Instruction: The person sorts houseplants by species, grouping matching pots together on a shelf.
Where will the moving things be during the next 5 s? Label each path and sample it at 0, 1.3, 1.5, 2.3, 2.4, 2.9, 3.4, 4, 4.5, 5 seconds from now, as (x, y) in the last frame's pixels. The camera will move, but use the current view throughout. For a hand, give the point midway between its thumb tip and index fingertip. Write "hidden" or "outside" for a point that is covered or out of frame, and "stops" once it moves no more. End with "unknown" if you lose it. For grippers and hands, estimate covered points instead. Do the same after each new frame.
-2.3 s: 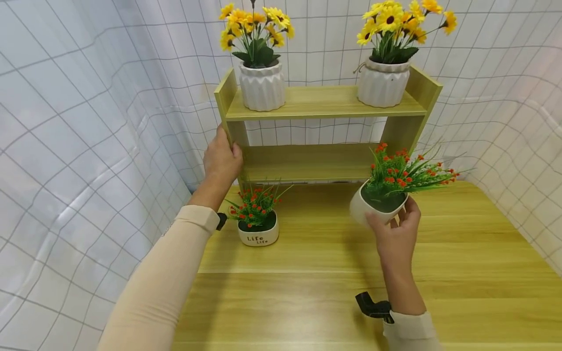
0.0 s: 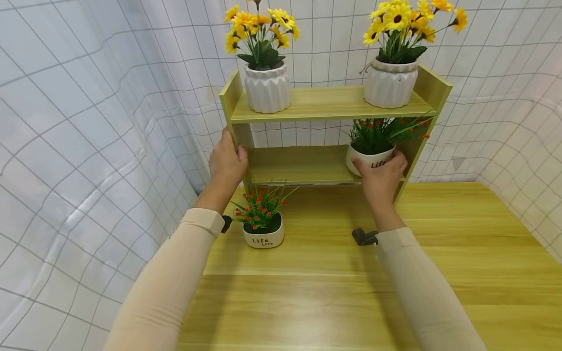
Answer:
right hand: (365, 153) (372, 149) (372, 149) (370, 159) (365, 164) (315, 201) (288, 216) (269, 226) stops

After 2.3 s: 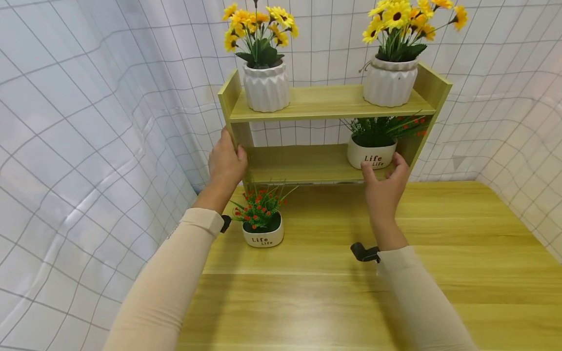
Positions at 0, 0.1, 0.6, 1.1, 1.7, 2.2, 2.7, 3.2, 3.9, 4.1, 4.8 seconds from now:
white Life pot with red-flowered plant: (263, 224) (263, 224) (263, 224) (263, 224) (263, 224) (261, 225) (265, 226) (273, 225) (290, 197) (291, 185) (287, 166)
right hand: (369, 158) (364, 163) (315, 200) (287, 215) (268, 225) (264, 223) (266, 225) (275, 224) (293, 196) (294, 184) (289, 164)

